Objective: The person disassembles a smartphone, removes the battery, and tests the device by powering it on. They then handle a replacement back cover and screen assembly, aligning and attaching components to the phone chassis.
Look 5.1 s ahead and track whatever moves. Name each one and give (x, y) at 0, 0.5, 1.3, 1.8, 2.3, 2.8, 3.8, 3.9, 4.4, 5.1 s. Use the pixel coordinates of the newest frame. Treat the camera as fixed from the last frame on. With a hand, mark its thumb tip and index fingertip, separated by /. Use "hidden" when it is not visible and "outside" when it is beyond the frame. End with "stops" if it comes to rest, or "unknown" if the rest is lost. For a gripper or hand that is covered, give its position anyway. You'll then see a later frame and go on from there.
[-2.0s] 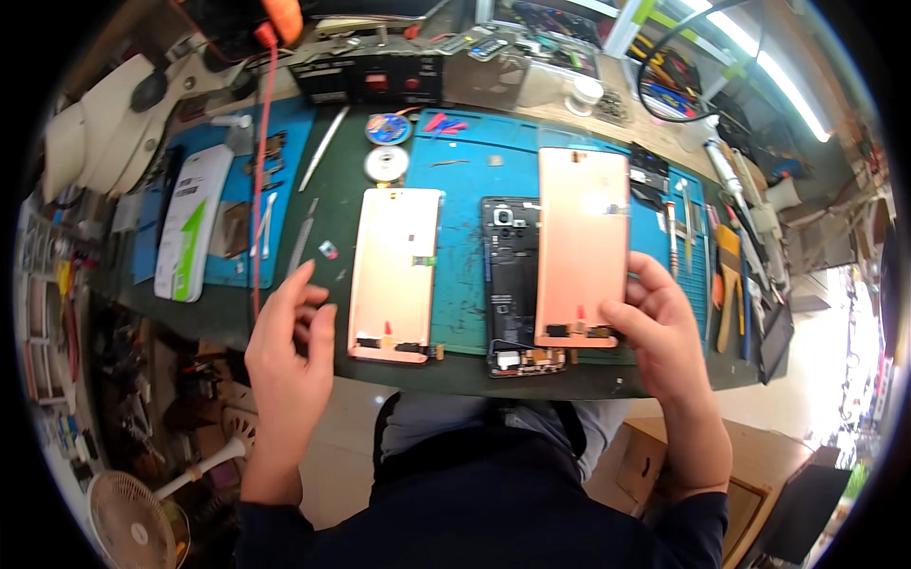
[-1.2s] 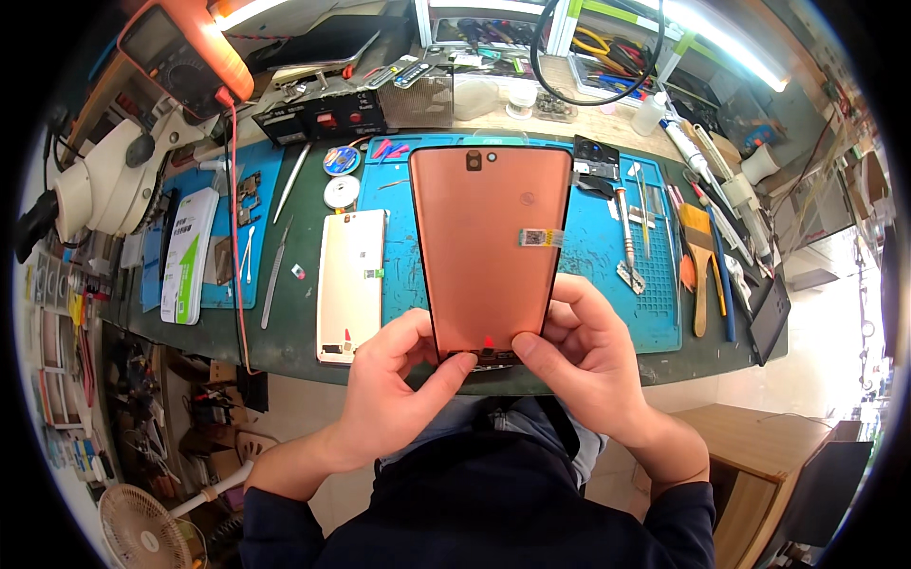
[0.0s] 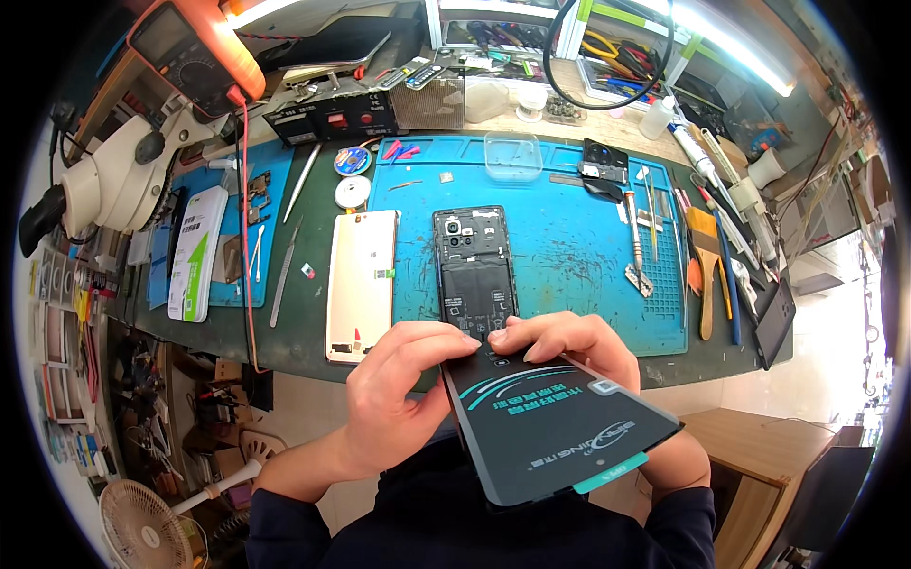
copper-backed phone screen with printed film: (544, 413) (539, 270) (575, 385) (595, 403) (536, 424) (528, 447) (539, 380) (539, 379) (533, 382) (540, 402)
left hand: (450, 369)/(468, 340) (454, 362)/(456, 317) (501, 440)/(521, 394) (488, 439)/(503, 393) (420, 399)/(433, 355) (430, 396)/(450, 363) (439, 387)/(463, 363) (439, 387)/(463, 363) (431, 383)/(454, 355) (423, 385)/(445, 354)
right hand: (513, 388)/(528, 355) (529, 351)/(529, 320) (573, 460)/(561, 334) (573, 497)/(604, 307) (482, 494)/(490, 339) (462, 501)/(466, 359) (477, 483)/(535, 290) (478, 481)/(537, 289) (478, 474)/(524, 292) unknown

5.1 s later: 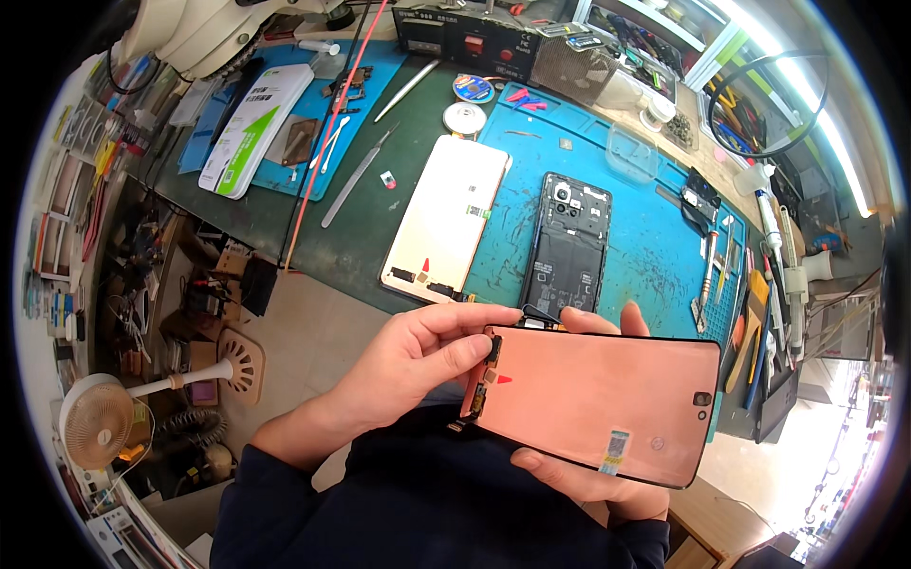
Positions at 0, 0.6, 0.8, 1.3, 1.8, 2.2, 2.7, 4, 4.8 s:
copper-backed phone screen with printed film: (592, 397) (585, 350) (584, 339) (584, 358) (557, 412) (555, 427) (563, 409) (592, 365) (541, 442)
left hand: (482, 343)/(509, 318) (470, 336)/(489, 299) (477, 349)/(489, 302) (480, 358)/(485, 326) (470, 348)/(491, 333) (465, 348)/(489, 335) (472, 363)/(487, 342) (469, 342)/(466, 326) (446, 348)/(453, 349)

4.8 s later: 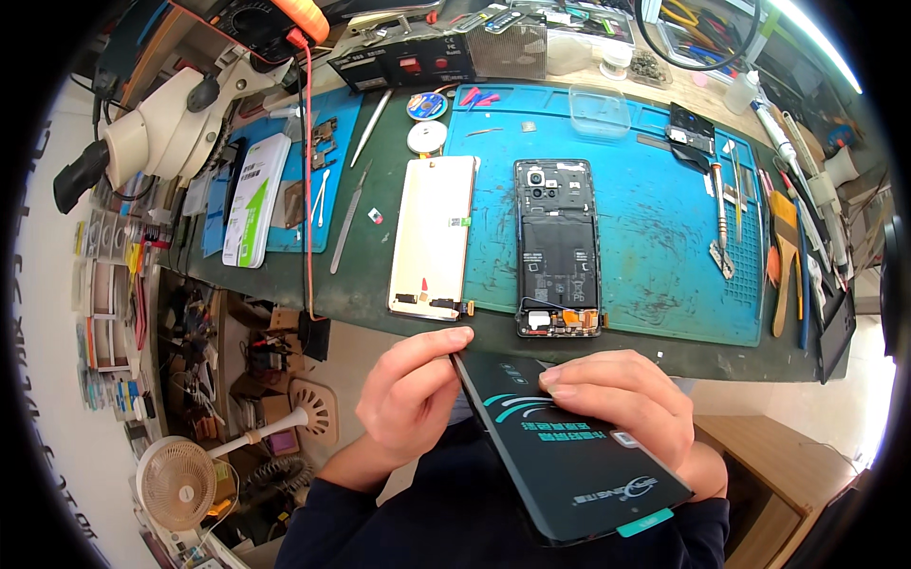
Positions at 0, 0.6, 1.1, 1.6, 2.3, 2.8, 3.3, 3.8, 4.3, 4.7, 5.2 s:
copper-backed phone screen with printed film: (555, 434) (582, 425) (590, 393) (581, 406) (586, 296) (572, 287) (576, 287) (562, 287) (565, 286) (575, 295) (798, 249)
left hand: (458, 357)/(455, 358) (461, 367)/(452, 370) (474, 385)/(462, 381) (470, 396)/(457, 393) (479, 374)/(450, 313) (474, 369)/(472, 328) (477, 367)/(475, 330) (484, 366)/(481, 326) (486, 363)/(481, 328) (507, 393)/(503, 341) (361, 275)/(350, 239)
right hand: (568, 419)/(554, 384) (569, 430)/(573, 380) (605, 444)/(591, 357) (638, 408)/(584, 368) (591, 364)/(587, 322) (571, 365)/(566, 333) (569, 375)/(568, 343) (578, 344)/(568, 317) (568, 353)/(560, 319) (612, 350)/(595, 298) (812, 255)/(800, 234)

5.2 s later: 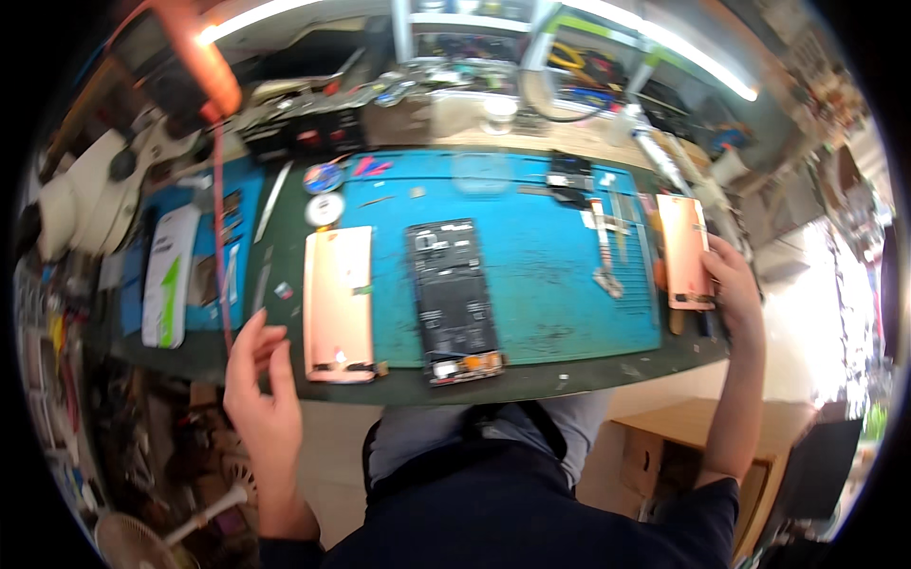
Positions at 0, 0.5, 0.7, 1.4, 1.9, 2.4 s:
copper-backed phone screen with green tab: (339, 304) (339, 305) (329, 303) (613, 411) (576, 347) (521, 280)
left hand: (277, 350)/(263, 316) (340, 327)/(296, 303) (324, 314)/(299, 303) (578, 424)/(597, 406) (542, 434)/(543, 402) (461, 393)/(460, 373)
right hand: (701, 252)/(687, 237) (705, 250)/(712, 226) (695, 267)/(701, 234) (620, 410)/(567, 337) (576, 438)/(627, 331) (539, 342)/(530, 303)

